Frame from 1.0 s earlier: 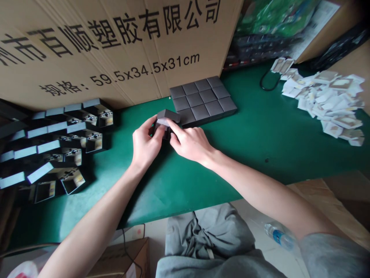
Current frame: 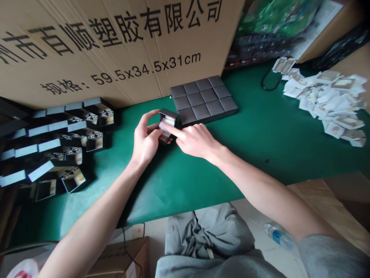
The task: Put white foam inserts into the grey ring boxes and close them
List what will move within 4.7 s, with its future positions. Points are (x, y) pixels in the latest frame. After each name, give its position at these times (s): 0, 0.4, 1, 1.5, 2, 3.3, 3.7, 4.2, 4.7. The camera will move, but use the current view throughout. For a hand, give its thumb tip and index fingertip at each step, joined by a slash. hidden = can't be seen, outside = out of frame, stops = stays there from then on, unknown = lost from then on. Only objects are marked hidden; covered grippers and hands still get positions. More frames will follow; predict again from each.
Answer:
grey hinged ring box: (168, 126) (168, 128) (169, 128) (169, 128) (170, 128) (165, 123) (165, 123) (163, 122) (153, 119)
left hand: (164, 132)/(160, 112) (163, 134)/(163, 120) (162, 135)/(164, 122) (162, 136)/(164, 122) (162, 137)/(166, 122) (158, 133)/(158, 116) (158, 133)/(158, 115) (157, 133)/(158, 116) (149, 126)/(148, 112)
right hand: (181, 135)/(163, 122) (182, 137)/(162, 123) (181, 138)/(162, 125) (181, 136)/(164, 124) (179, 139)/(167, 122) (176, 138)/(168, 120) (176, 138)/(168, 119) (172, 140)/(163, 127) (184, 126)/(177, 129)

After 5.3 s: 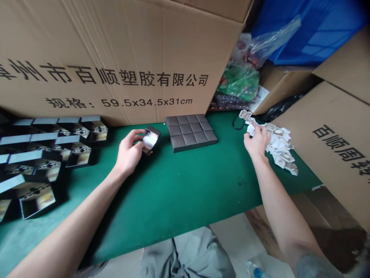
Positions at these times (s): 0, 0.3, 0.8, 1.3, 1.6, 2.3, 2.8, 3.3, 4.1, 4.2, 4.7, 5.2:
white foam insert: (245, 115) (245, 115) (243, 115) (239, 114) (235, 121) (150, 188) (146, 195) (145, 182) (150, 172) (151, 169) (149, 173) (150, 173)
left hand: (145, 145)/(146, 134) (146, 145)/(147, 135) (146, 143)/(147, 135) (145, 143)/(146, 135) (146, 144)/(147, 135) (144, 138)/(143, 131) (145, 138)/(144, 132) (146, 136)/(146, 132) (149, 136)/(149, 134) stops
right hand: (249, 133)/(253, 125) (245, 121)/(250, 113) (245, 117)/(248, 109) (241, 117)/(241, 116) (238, 119)/(238, 117) (151, 209)/(153, 209) (137, 209)/(141, 190) (140, 199)/(148, 180) (154, 178)/(149, 170) (155, 174)/(150, 166) (152, 179)/(146, 169) (154, 179)/(146, 168)

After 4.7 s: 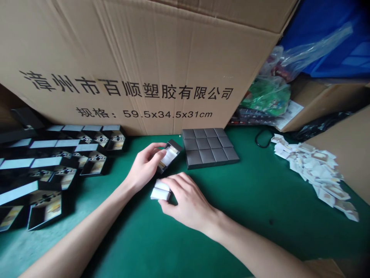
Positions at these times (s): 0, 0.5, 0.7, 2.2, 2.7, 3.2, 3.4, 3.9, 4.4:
white foam insert: (161, 191) (161, 191) (162, 191) (164, 193) (164, 193) (164, 193) (165, 192) (166, 191) (178, 171)
left hand: (167, 149)/(167, 148) (167, 150)/(168, 149) (168, 149)/(168, 149) (168, 152)/(170, 150) (169, 152)/(171, 150) (166, 150)/(168, 145) (166, 153)/(166, 141) (169, 157)/(166, 140) (169, 158)/(170, 145)

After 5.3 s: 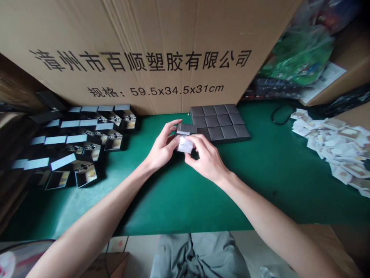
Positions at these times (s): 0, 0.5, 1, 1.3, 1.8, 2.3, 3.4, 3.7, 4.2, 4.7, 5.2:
left hand: (182, 137)/(182, 122) (180, 133)/(181, 121) (186, 150)/(184, 120) (186, 149)/(184, 121) (181, 150)/(185, 123) (176, 148)/(185, 123) (185, 137)/(185, 127) (181, 134)/(183, 126) (183, 136)/(186, 123) (187, 154)/(185, 117) (184, 154)/(187, 119)
right hand: (190, 151)/(184, 140) (193, 149)/(187, 138) (194, 146)/(191, 135) (192, 149)/(187, 136) (189, 149)/(184, 138) (192, 149)/(185, 137) (189, 150)/(183, 139) (187, 150)/(183, 143) (189, 148)/(185, 150) (192, 146)/(185, 143) (192, 147)/(185, 141)

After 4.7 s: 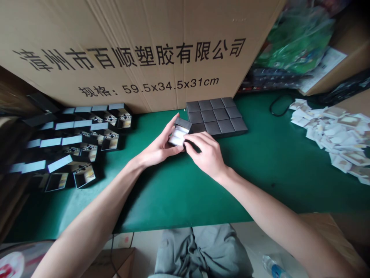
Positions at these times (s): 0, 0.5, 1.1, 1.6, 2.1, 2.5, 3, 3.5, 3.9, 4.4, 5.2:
left hand: (183, 151)/(180, 113) (180, 150)/(182, 115) (173, 129)/(175, 118) (172, 130)/(173, 121) (173, 131)/(174, 121) (174, 133)/(174, 121) (173, 132)/(173, 121) (173, 132)/(174, 121) (173, 132)/(172, 119) (173, 132)/(173, 120) (175, 144)/(176, 122)

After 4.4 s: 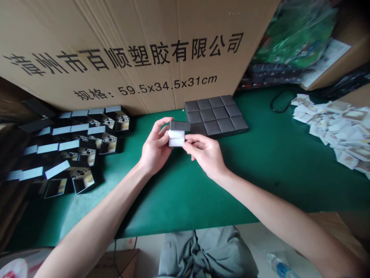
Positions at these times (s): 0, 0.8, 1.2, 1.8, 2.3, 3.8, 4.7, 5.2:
grey hinged ring box: (179, 132) (179, 132) (182, 134) (180, 138) (179, 142) (178, 140) stops
white foam insert: (176, 138) (178, 139) (181, 140) (180, 143) (178, 148) (176, 149) (176, 150) (173, 146)
left hand: (172, 133)/(171, 121) (174, 145)/(174, 123) (176, 145)/(175, 124) (180, 136)/(176, 126) (179, 136)/(176, 132) (179, 135)/(178, 133) (179, 137)/(179, 132) (179, 138)/(181, 138)
right hand: (181, 144)/(183, 139) (184, 140)/(184, 135) (179, 150)/(180, 134) (181, 151)/(181, 139) (177, 158)/(178, 143) (175, 159)/(177, 143) (176, 158)/(177, 146) (193, 140)/(187, 142)

